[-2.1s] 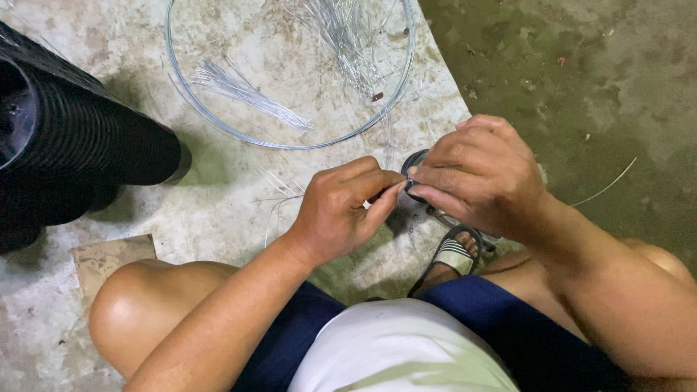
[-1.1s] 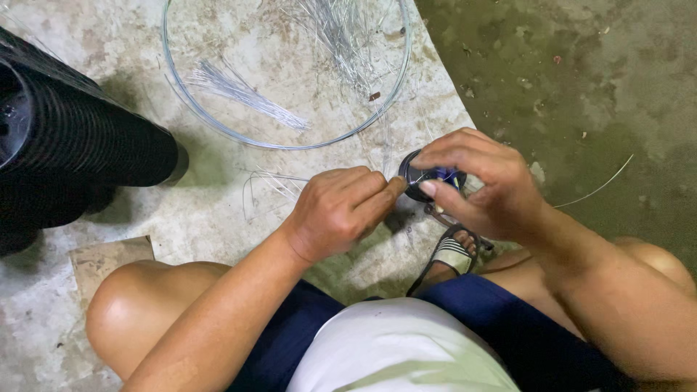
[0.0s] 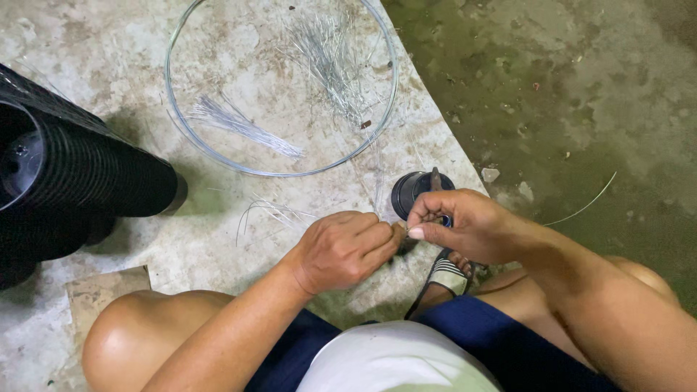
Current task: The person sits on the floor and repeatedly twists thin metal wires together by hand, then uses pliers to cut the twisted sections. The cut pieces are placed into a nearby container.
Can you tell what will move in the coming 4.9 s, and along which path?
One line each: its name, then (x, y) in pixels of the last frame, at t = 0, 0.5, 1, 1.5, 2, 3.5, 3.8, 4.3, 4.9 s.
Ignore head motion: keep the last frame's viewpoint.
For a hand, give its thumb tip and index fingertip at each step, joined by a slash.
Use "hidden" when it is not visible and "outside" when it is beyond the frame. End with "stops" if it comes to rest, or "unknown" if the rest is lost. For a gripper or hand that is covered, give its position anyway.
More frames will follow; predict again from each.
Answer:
twisted bunch of thin metal wires: (305, 215) (311, 217) (399, 231) (390, 171) (301, 134) (399, 122) (396, 125) (407, 139) (407, 130)
pliers with blue and cream handles: (437, 185) (437, 185) (437, 185) (437, 185) (437, 185) (421, 185) (416, 212) (405, 222) (405, 223)
left hand: (387, 246)/(399, 233) (387, 250)/(399, 237) (384, 246)/(394, 230) (379, 213)/(376, 186) (386, 228)/(387, 207) (361, 204)/(361, 194) (355, 202)/(356, 197) (362, 205)/(362, 207) (363, 204)/(367, 212)
right hand: (417, 235)/(422, 239) (413, 239)/(414, 245) (412, 234)/(414, 228) (402, 191)/(399, 190) (387, 209)/(380, 212) (428, 204)/(432, 192) (413, 235)/(414, 236) (404, 242)/(405, 237) (403, 239)/(413, 241)

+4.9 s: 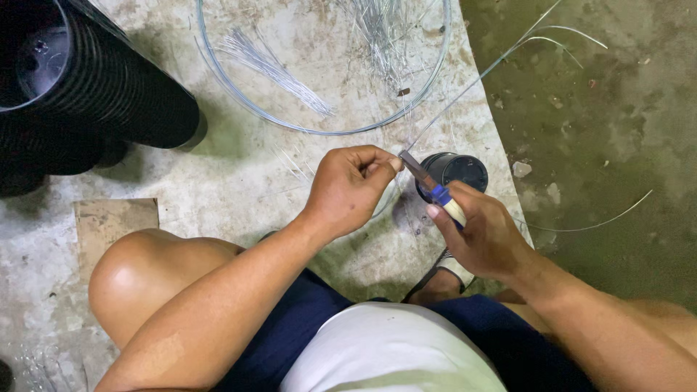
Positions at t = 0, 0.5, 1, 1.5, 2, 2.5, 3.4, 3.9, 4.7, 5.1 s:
twisted bunch of thin metal wires: (463, 93) (466, 94) (478, 106) (465, 95) (468, 101) (470, 105) (469, 99) (470, 101) (474, 96) (483, 106)
left hand: (398, 166)/(398, 175) (397, 163)/(402, 173) (394, 166)/(405, 177) (402, 158)/(404, 162) (396, 166)/(394, 149) (391, 177)/(398, 143) (396, 164)/(397, 152) (396, 165)/(398, 152) stops
right hand: (431, 209)/(439, 213) (428, 217)/(415, 210) (425, 219)/(422, 209) (429, 208)/(431, 205) (424, 213)/(415, 202) (426, 220)/(415, 211) (421, 219)/(410, 214) (422, 221)/(420, 224) (432, 207)/(434, 207) (427, 221)/(417, 213)

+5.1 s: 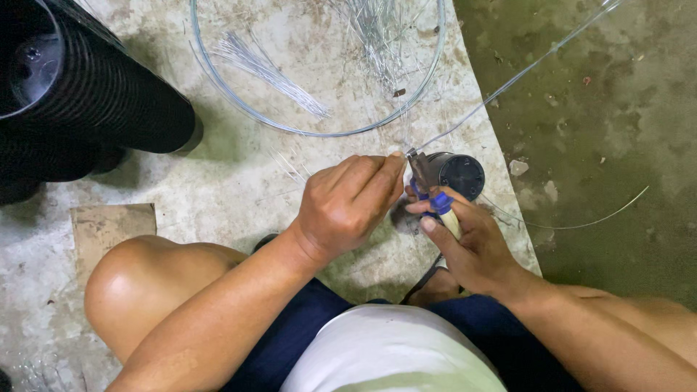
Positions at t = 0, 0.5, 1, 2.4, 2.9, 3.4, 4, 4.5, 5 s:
twisted bunch of thin metal wires: (479, 107) (479, 110) (473, 108) (474, 105) (472, 100) (474, 96) (459, 95) (475, 98) (475, 98)
pliers with blue and cream handles: (436, 199) (433, 203) (434, 203) (434, 201) (432, 205) (434, 206) (460, 158) (449, 167) (446, 199)
left hand: (398, 179)/(398, 155) (400, 175)/(399, 168) (398, 169)/(404, 172) (391, 166)/(401, 175) (392, 166)/(399, 174) (390, 168)/(400, 178) (403, 174)/(415, 169) (404, 175)/(413, 170) (402, 175)/(412, 174)
right hand: (425, 223)/(415, 214) (418, 223)/(416, 213) (419, 221)/(418, 211) (421, 220)/(417, 212) (418, 220)/(418, 208) (420, 218)/(423, 205) (453, 173)/(460, 172) (441, 182)/(443, 175) (432, 213)/(432, 203)

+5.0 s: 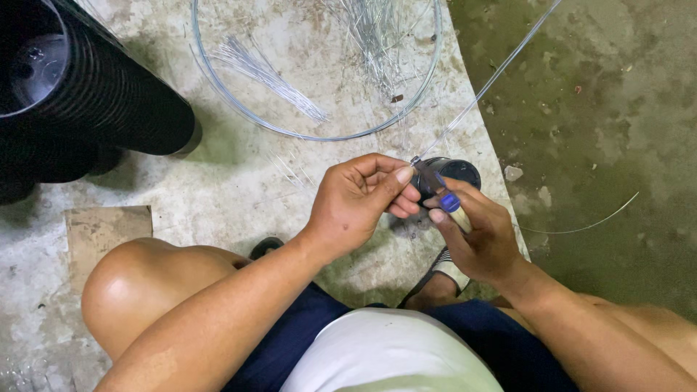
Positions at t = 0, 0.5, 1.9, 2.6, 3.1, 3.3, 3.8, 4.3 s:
twisted bunch of thin metal wires: (476, 100) (479, 103) (473, 100) (475, 101) (478, 105) (475, 104) (475, 100) (477, 115)
left hand: (404, 174)/(413, 174) (406, 178)/(410, 177) (398, 173)/(410, 179) (400, 173)/(412, 181) (400, 176)/(413, 184) (404, 176)/(413, 186) (404, 183)/(398, 178) (401, 180)/(420, 205)
right hand: (433, 213)/(433, 203) (435, 211)/(438, 203) (429, 214)/(431, 201) (433, 218)/(428, 207) (433, 214)/(433, 206) (434, 216)/(434, 211) (433, 216)/(432, 215) (439, 218)/(439, 216)

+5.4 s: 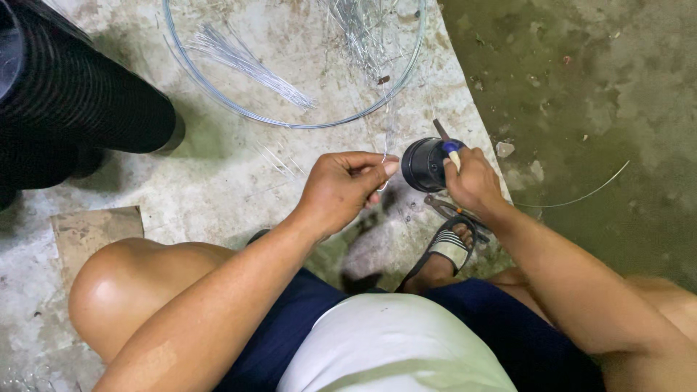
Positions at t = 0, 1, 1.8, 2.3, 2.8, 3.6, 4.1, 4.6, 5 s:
twisted bunch of thin metal wires: (388, 114) (390, 102) (417, 149) (364, 144) (399, 147) (447, 108) (363, 139) (341, 135) (336, 134)
left hand: (391, 170)/(395, 169) (400, 190)/(404, 172) (409, 184)/(414, 180) (412, 208)/(416, 218) (421, 207)/(419, 228) (409, 197)/(410, 212) (377, 149)/(393, 152) (354, 140)/(372, 144) (328, 120)/(345, 119)
right hand: (447, 161)/(459, 156) (406, 182)/(401, 184) (428, 180)/(423, 185) (443, 196)/(439, 212) (444, 203)/(445, 223) (445, 191)/(456, 212) (429, 192)/(422, 209) (436, 197)/(425, 215) (434, 194)/(423, 207)

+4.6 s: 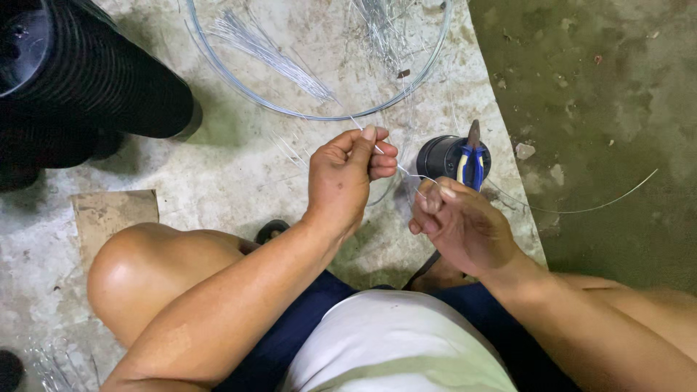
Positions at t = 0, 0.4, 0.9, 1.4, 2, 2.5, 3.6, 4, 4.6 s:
twisted bunch of thin metal wires: (357, 125) (353, 125) (334, 109) (341, 120) (345, 140) (349, 146) (347, 148) (344, 148) (367, 151)
left hand: (370, 131)/(388, 136) (344, 111)/(362, 110) (291, 63)/(310, 62) (275, 58)/(289, 52) (256, 57)/(274, 59) (264, 55)/(279, 58) (268, 50)/(285, 58) (276, 57)/(293, 63) (290, 64)/(227, 36)
right hand: (451, 190)/(440, 208) (448, 188)/(437, 201) (452, 195)/(453, 218) (452, 194)/(455, 215) (444, 206)/(446, 223) (436, 194)/(432, 190) (407, 222)/(403, 227) (402, 220)/(395, 225) (404, 211)/(398, 211)

